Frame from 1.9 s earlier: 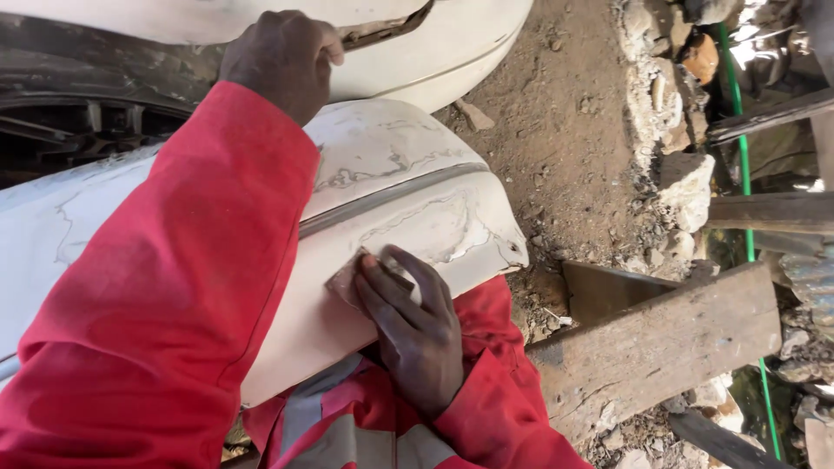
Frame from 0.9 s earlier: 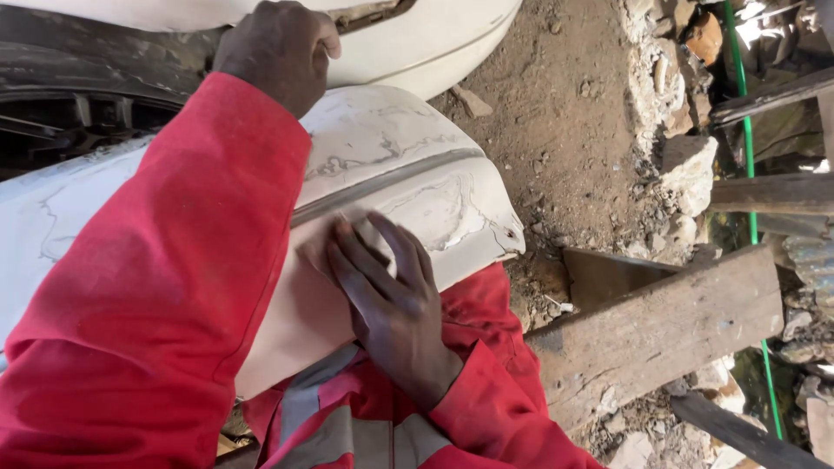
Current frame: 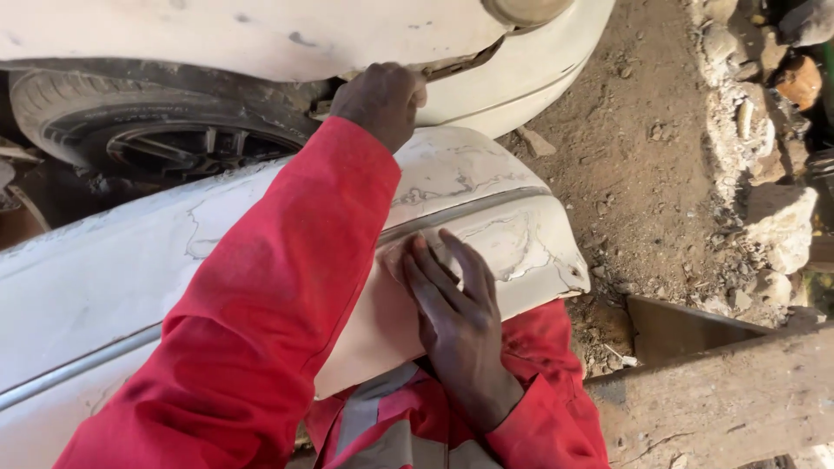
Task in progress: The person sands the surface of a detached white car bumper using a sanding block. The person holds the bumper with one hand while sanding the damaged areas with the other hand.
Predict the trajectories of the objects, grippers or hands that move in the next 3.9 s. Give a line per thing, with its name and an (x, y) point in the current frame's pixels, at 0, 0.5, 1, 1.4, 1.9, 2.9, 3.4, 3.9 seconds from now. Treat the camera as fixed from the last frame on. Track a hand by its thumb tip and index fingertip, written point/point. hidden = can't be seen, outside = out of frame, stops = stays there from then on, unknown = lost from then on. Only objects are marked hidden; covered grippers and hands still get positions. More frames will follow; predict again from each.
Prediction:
small reddish-brown sanding block: (408, 258) (412, 256) (417, 278) (417, 270) (415, 292) (411, 272) (415, 250) (416, 260)
right hand: (418, 283)/(408, 266) (427, 285)/(409, 262) (428, 298)/(414, 280) (430, 296)/(413, 278) (425, 304)/(407, 284) (422, 295)/(408, 274) (425, 276)/(416, 259) (431, 289)/(416, 269)

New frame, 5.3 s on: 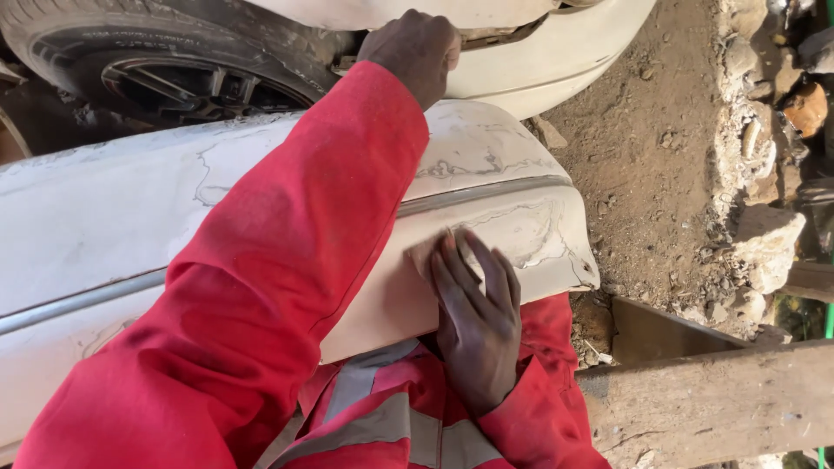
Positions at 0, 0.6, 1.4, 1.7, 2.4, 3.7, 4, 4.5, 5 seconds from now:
small reddish-brown sanding block: (434, 255) (431, 244) (423, 260) (420, 242) (427, 233) (580, 243) (564, 232) stops
left hand: (422, 66)/(447, 73) (421, 70)/(447, 74) (420, 65)/(444, 68) (417, 63)/(441, 70) (420, 68)/(442, 75) (420, 63)/(429, 69) (383, 29)/(399, 38) (385, 44)/(405, 48) (394, 48)/(414, 48)
right hand: (446, 276)/(430, 252) (444, 265)/(429, 246) (431, 277)/(417, 260) (432, 267)/(417, 248) (438, 257)/(423, 238) (570, 248)/(575, 229) (559, 238)/(560, 217) (555, 228)/(561, 218) (559, 231)/(565, 219)

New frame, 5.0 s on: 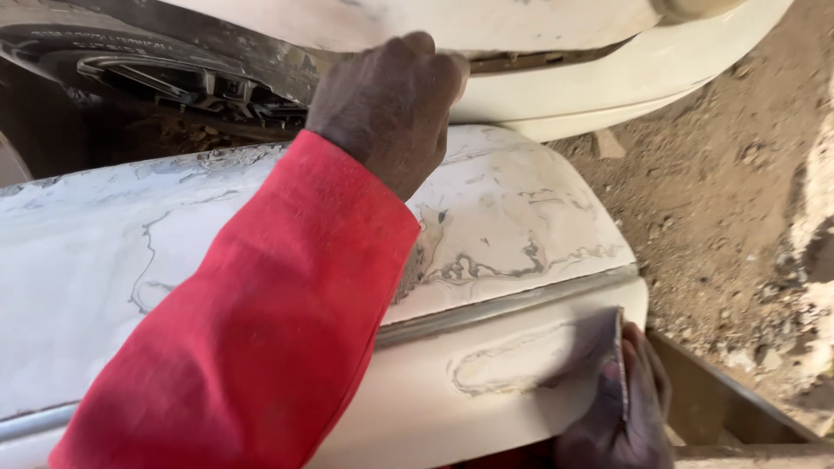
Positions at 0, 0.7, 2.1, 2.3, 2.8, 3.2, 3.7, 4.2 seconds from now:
small reddish-brown sanding block: (620, 358) (612, 372) (635, 355) (608, 340) (564, 336) (576, 258) (575, 317) (478, 374)
detached white car bumper: (274, 345) (274, 345) (274, 345) (274, 345) (274, 345) (259, 299) (239, 285) (212, 294)
left hand: (415, 92)/(443, 88) (463, 111)/(478, 95) (590, 262)/(560, 261) (658, 339)/(577, 318) (593, 312)/(560, 293) (576, 287)/(561, 257) (596, 339)/(597, 292) (485, 383)/(505, 352)
right hand: (617, 363)/(627, 342) (611, 378)/(620, 338) (628, 375)/(626, 343) (590, 362)/(617, 306) (551, 394)/(603, 333) (569, 395)/(650, 366) (568, 400)/(644, 368) (600, 369)/(663, 354)

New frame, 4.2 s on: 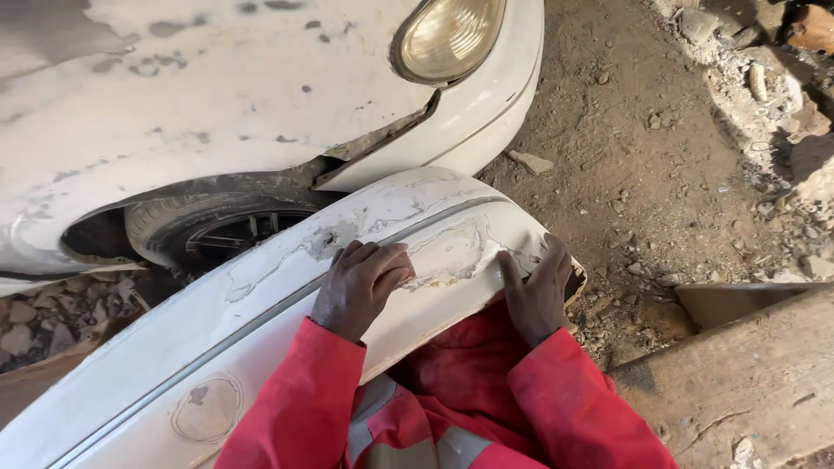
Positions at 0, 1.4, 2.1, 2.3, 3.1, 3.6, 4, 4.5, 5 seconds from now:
small reddish-brown sanding block: (396, 266) (401, 266) (401, 269) (402, 269) (395, 280) (406, 277) (417, 268) (410, 271) (402, 271)
detached white car bumper: (267, 319) (281, 317) (279, 315) (281, 313) (288, 316) stops
left hand: (404, 271)/(405, 248) (423, 266)/(406, 253) (414, 266)/(410, 269) (415, 270)/(413, 270) (411, 283)/(399, 271) (428, 278)/(415, 276) (429, 276)/(417, 264) (417, 276)/(410, 276) (414, 277)/(407, 280)
right hand: (498, 257)/(543, 236) (500, 268)/(532, 238) (502, 266)/(529, 239) (503, 267)/(527, 240) (505, 263)/(527, 238) stops

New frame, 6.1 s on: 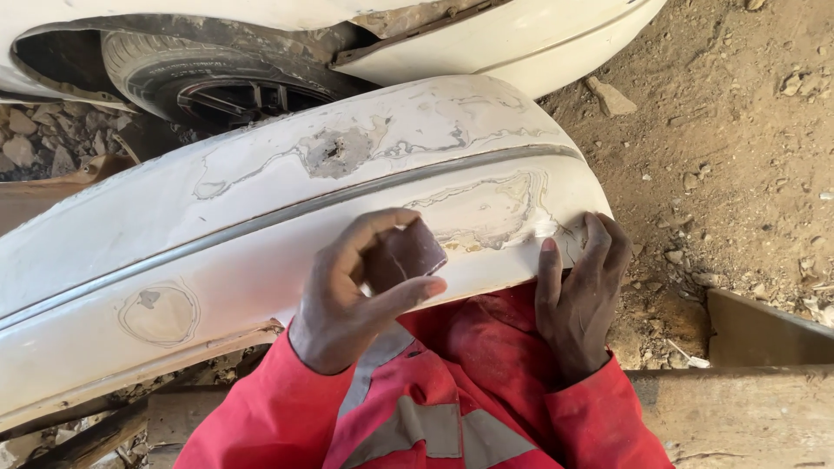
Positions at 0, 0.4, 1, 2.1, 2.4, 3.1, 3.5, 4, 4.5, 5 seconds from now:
small reddish-brown sanding block: (408, 254) (417, 230) (418, 239) (435, 236) (436, 235) (405, 237) (438, 238) (456, 239) (521, 259) (569, 257)
detached white car bumper: (267, 224) (268, 225) (272, 222) (269, 223) (271, 222) (278, 222) (272, 223) (260, 226) (213, 270) (213, 270)
left hand: (432, 282)/(420, 226) (426, 255)/(423, 209) (437, 240)/(426, 222) (450, 236)/(429, 232) (453, 236)/(430, 230) (437, 242)/(413, 237) (454, 244)/(432, 239) (469, 243)/(448, 239) (508, 306)/(507, 270) (266, 207)/(246, 198)
right hand: (554, 246)/(586, 216) (553, 246)/(585, 221) (554, 245)/(586, 218) (555, 243)/(585, 219) (553, 243)/(584, 220) (556, 241)/(586, 218) (556, 243)/(586, 219) (551, 244)/(585, 220) (519, 292)/(514, 268) (568, 246)/(560, 233)

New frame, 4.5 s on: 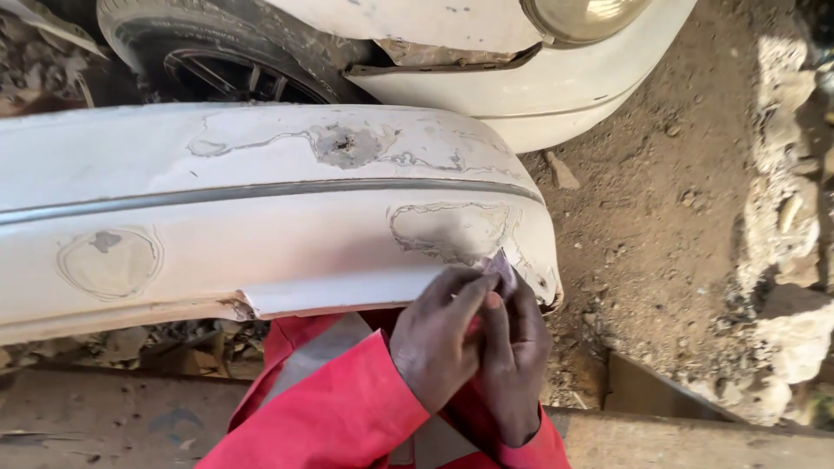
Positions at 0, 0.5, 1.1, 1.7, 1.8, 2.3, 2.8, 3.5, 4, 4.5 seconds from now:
small reddish-brown sanding block: (498, 272) (535, 279) (455, 256) (501, 253) (496, 253) (433, 258) (419, 256) (410, 255) (409, 252) (415, 258)
detached white car bumper: (222, 208) (222, 208) (241, 216) (243, 219) (243, 220) (233, 216) (231, 215) (232, 216) (236, 212) (236, 209)
left hand: (478, 312)/(485, 279) (279, 174)/(261, 161) (232, 126)/(219, 135) (232, 130)/(227, 139) (232, 130)/(227, 140) (233, 127)/(229, 145) (233, 127)/(227, 146) (233, 129)/(226, 157) stops
right hand: (493, 299)/(488, 280) (537, 268)/(530, 258) (461, 275)/(449, 247) (534, 236)/(497, 231) (520, 242)/(488, 233) (451, 258)/(432, 249) (442, 249)/(417, 247) (419, 251)/(415, 248) (423, 250)/(420, 247) (431, 260)/(418, 249)

